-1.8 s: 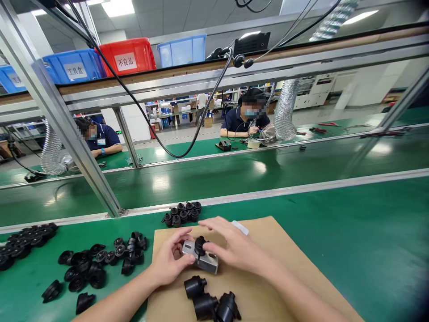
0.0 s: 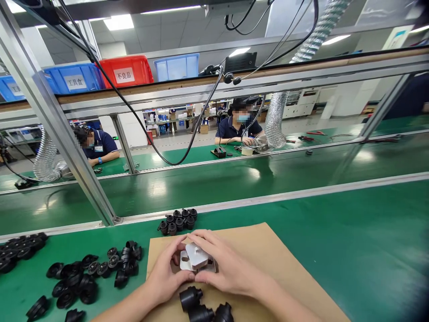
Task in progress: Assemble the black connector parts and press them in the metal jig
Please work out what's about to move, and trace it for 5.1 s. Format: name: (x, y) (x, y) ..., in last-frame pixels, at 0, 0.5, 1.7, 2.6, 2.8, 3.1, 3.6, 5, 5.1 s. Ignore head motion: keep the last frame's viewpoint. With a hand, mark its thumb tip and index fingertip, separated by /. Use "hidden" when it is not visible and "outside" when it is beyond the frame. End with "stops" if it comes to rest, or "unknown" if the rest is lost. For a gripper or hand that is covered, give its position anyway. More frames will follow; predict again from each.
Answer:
slotted metal jig base: (196, 264) (198, 264) (201, 268) (193, 261) (200, 278) (194, 270) (200, 281) (200, 295) (200, 296)
square metal press block: (196, 254) (199, 257) (206, 261) (203, 261) (208, 272) (205, 265) (204, 269) (206, 272) (205, 272)
left hand: (195, 274)/(188, 236) (196, 275)/(188, 236) (196, 278)/(182, 228) (195, 269)/(178, 225) (195, 283)/(186, 229) (199, 278)/(184, 227) (200, 299)/(180, 226) (199, 310)/(184, 227) (200, 309)/(185, 227)
right hand: (196, 277)/(187, 242) (199, 279)/(187, 237) (207, 289)/(188, 236) (197, 277)/(188, 245) (211, 294)/(188, 241) (201, 281)/(186, 254) (211, 283)/(189, 240) (203, 304)/(183, 269) (203, 303)/(185, 273)

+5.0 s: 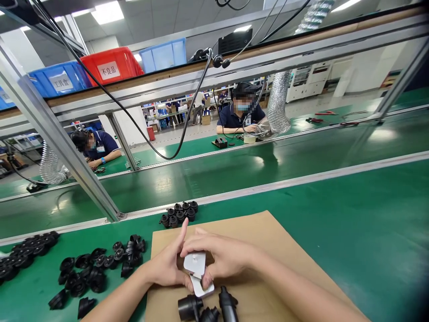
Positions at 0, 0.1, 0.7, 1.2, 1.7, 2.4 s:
slotted metal jig base: (200, 283) (201, 283) (197, 273) (195, 254) stops
square metal press block: (194, 263) (194, 264) (194, 260) (207, 226) hidden hidden
black cylindrical connector: hidden hidden hidden (193, 248) (199, 277) (209, 275)
left hand: (199, 297)/(183, 220) (200, 296)/(185, 221) (206, 281)/(181, 222) (196, 257)/(183, 223) (202, 290)/(210, 271) (190, 256)/(190, 232)
right hand: (203, 291)/(182, 260) (202, 290)/(185, 263) (201, 280)/(183, 256) (210, 237)/(202, 216) (203, 224)/(192, 211) (205, 211)/(200, 206)

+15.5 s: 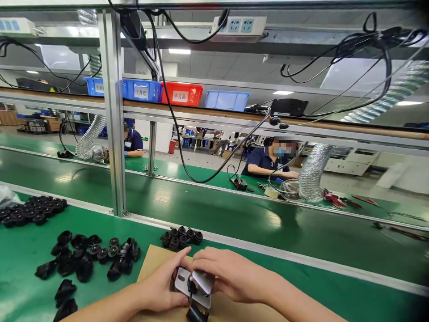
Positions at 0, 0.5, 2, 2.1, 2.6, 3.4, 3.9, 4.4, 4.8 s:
slotted metal jig base: (191, 287) (192, 292) hidden hidden hidden hidden hidden (185, 276) (193, 291)
square metal press block: (203, 281) (194, 286) hidden hidden (184, 264) (183, 272) (186, 273) (190, 274) (190, 276)
left hand: (187, 310)/(190, 250) (188, 313)/(190, 248) (186, 266)/(178, 234) (186, 261)/(181, 231) (188, 278)/(176, 234) (194, 281)/(183, 231) (195, 267)/(184, 232) (195, 277)/(181, 233) (192, 313)/(176, 238)
right hand: (217, 284)/(195, 280) (207, 284)/(190, 287) (187, 271)/(184, 265) (188, 273)/(179, 267) (193, 272)/(193, 264) (199, 284)/(185, 273) (197, 285)/(194, 276) (199, 292)/(191, 266) (195, 286)/(188, 286)

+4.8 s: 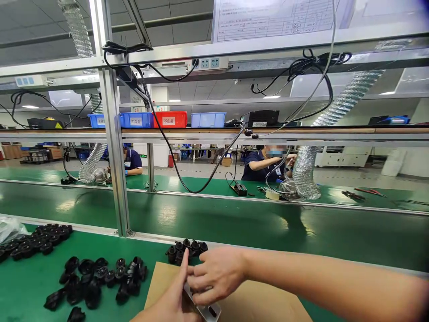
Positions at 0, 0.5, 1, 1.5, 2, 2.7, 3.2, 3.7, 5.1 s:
slotted metal jig base: (203, 305) (202, 303) (191, 299) (200, 308) (201, 305) (201, 305) (200, 303) (200, 297) (200, 295)
square metal press block: (198, 288) (198, 293) (199, 298) (200, 292) (256, 303) stops
black cylindrical connector: hidden hidden hidden hidden (192, 288) outside outside stops
black cylindrical connector: hidden hidden hidden (203, 249) (203, 249) (206, 252) (209, 254) (210, 259) (200, 275)
left hand: outside/(182, 252) outside/(189, 247) (205, 301)/(191, 250) outside/(178, 252) (186, 298)/(191, 289) outside (183, 315)/(198, 275) (193, 306)/(193, 263) (194, 288)/(193, 262)
right hand: (204, 299)/(198, 300) (209, 292)/(209, 294) (213, 317)/(194, 291) (204, 312)/(193, 285) (224, 266)/(220, 253) (210, 246)/(209, 250) (211, 247)/(209, 250) (215, 252)/(208, 256) (202, 277)/(195, 271)

